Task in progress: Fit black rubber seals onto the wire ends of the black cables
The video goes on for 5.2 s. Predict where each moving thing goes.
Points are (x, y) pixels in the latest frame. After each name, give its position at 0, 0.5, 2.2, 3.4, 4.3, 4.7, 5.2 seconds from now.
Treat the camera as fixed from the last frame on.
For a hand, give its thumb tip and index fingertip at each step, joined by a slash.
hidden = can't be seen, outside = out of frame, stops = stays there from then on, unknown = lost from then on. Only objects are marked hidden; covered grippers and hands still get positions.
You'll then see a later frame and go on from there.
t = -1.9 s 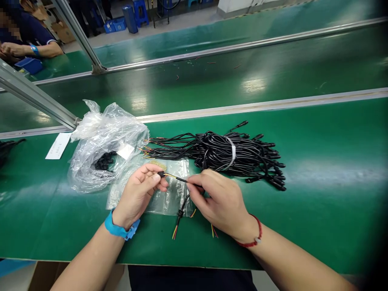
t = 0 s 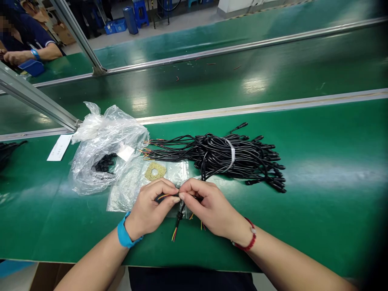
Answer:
black cable with coloured wire ends: (180, 194) (179, 190) (186, 210) stops
black rubber seal: (177, 193) (171, 191) (180, 217) stops
black cable with coloured wire ends: hidden hidden hidden (163, 173) (164, 175) (177, 176) (179, 175)
black rubber seal: hidden hidden hidden (131, 160) (141, 163) (159, 174) (160, 174)
left hand: (177, 198)/(177, 198) (173, 195)/(172, 190) (106, 163)/(111, 158) (132, 164)/(135, 159) (141, 166)/(143, 161) (158, 176)/(159, 172) (160, 176)/(159, 172)
right hand: (182, 193)/(183, 201) (185, 191)/(182, 197) (174, 183)/(172, 182) (169, 176)/(167, 176) (169, 176)/(167, 175) (187, 177)/(183, 180) (188, 176)/(183, 179)

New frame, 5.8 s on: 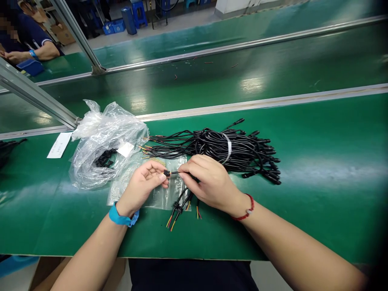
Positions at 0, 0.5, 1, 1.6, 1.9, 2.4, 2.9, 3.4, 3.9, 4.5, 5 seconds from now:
black cable with coloured wire ends: (175, 172) (176, 177) (176, 172) (179, 174) (180, 176) (179, 172) (180, 171) (183, 175) hidden hidden hidden
black rubber seal: (167, 173) (171, 177) (172, 173) (173, 176) (178, 176) (174, 173) (176, 171) (180, 175) hidden hidden hidden
left hand: (166, 174)/(164, 171) (172, 182)/(168, 177) (174, 177)/(170, 173) (173, 182)/(173, 179) (177, 180)/(178, 180) (175, 176)/(174, 174) (176, 176)/(173, 171) (181, 179)/(180, 180) (164, 177)/(166, 173) (113, 160)/(114, 158) (134, 160)/(140, 154)
right hand: (182, 171)/(180, 174) (182, 175)/(181, 181) (181, 172)/(178, 175) (185, 173)/(183, 180) (184, 174)/(183, 182) (183, 171)/(180, 176) (182, 171)/(179, 172) (187, 173)/(184, 179) (170, 157)/(172, 159) (175, 173)/(166, 169) (170, 170)/(170, 172)

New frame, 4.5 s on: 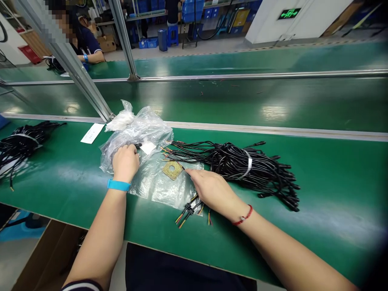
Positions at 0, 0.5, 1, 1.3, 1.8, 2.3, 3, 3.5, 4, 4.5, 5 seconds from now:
black cable with coloured wire ends: (183, 168) (183, 170) (181, 168) (188, 171) (201, 173) (198, 175) (197, 180) (198, 180) (198, 182) (198, 184) (199, 180)
black rubber seal: hidden hidden (159, 154) (169, 157) (181, 168) (187, 175) (190, 177) (189, 179) (191, 181) (195, 184) (193, 179)
left hand: (138, 154)/(138, 153) (159, 157)/(165, 153) (161, 157)/(162, 154) (169, 159)/(169, 156) (182, 169)/(182, 164) (189, 176)/(187, 172) (191, 181)/(190, 178) (192, 182)/(191, 180) (194, 183)/(193, 179) (196, 187)/(197, 185) (194, 183)/(193, 179)
right hand: (193, 177)/(184, 172) (188, 173)/(186, 176) (191, 173)/(186, 175) (195, 174)/(189, 173) (212, 173)/(207, 178) (206, 176)/(202, 180) (205, 180)/(201, 184) (207, 181)/(204, 185) (207, 182)/(203, 186) (202, 183)/(201, 189) (204, 181)/(203, 186)

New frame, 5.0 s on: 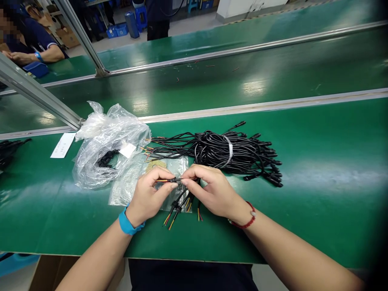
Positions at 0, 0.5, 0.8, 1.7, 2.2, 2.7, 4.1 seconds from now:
left hand: (175, 183)/(174, 179) (176, 184)/(176, 180) (180, 186)/(179, 186) (116, 166)/(117, 161) (113, 171)/(115, 170) (113, 154)/(104, 148) (112, 152)/(119, 146)
right hand: (184, 180)/(184, 185) (185, 182)/(184, 185) (184, 183)/(185, 190) (170, 158)/(168, 160) (173, 170)/(166, 166) (175, 175)/(168, 172) (176, 175)/(171, 174)

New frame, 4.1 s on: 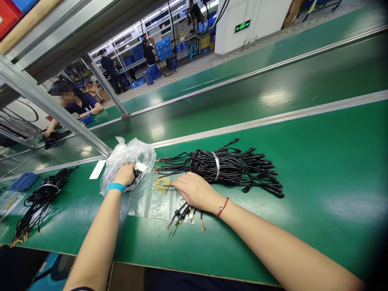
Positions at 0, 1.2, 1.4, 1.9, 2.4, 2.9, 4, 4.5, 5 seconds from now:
black cable with coloured wire ends: (172, 186) (171, 182) (170, 180) (174, 180) (177, 184) (178, 184) (178, 182) (178, 182) (177, 189)
black rubber seal: hidden (149, 178) (149, 176) (160, 182) (165, 185) (165, 186) (167, 189) (169, 187) (172, 189)
left hand: (130, 172)/(136, 167) (148, 174)/(152, 175) (150, 177)/(152, 171) (161, 183)/(160, 180) (166, 186)/(166, 182) (166, 187)/(167, 183) (167, 189)/(169, 186) (170, 189)/(168, 184) (173, 190)/(170, 187)
right hand: (177, 188)/(174, 187) (175, 181)/(176, 183) (173, 179)/(175, 181) (180, 179)/(179, 183) (182, 182)/(182, 188) (183, 182)/(181, 187) (183, 180)/(182, 185) (181, 183)/(181, 187) (179, 185)/(180, 190)

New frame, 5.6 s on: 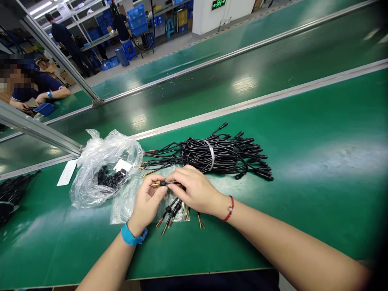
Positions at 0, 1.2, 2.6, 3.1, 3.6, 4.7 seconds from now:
black cable with coloured wire ends: (169, 183) (172, 183) (178, 179) (178, 179) (176, 180) (172, 181)
black rubber seal: (163, 184) (166, 186) (176, 181) (174, 182) (172, 183) (168, 183)
left hand: (166, 185)/(164, 180) (168, 190)/(167, 184) (173, 188)/(176, 182) (173, 186)/(174, 182) (172, 185)/(175, 183) (168, 185)/(168, 182)
right hand: (171, 183)/(168, 185) (176, 181)/(176, 189) (181, 177)/(181, 185) (181, 178)/(180, 185) (179, 178)/(179, 187) (177, 181)/(173, 184)

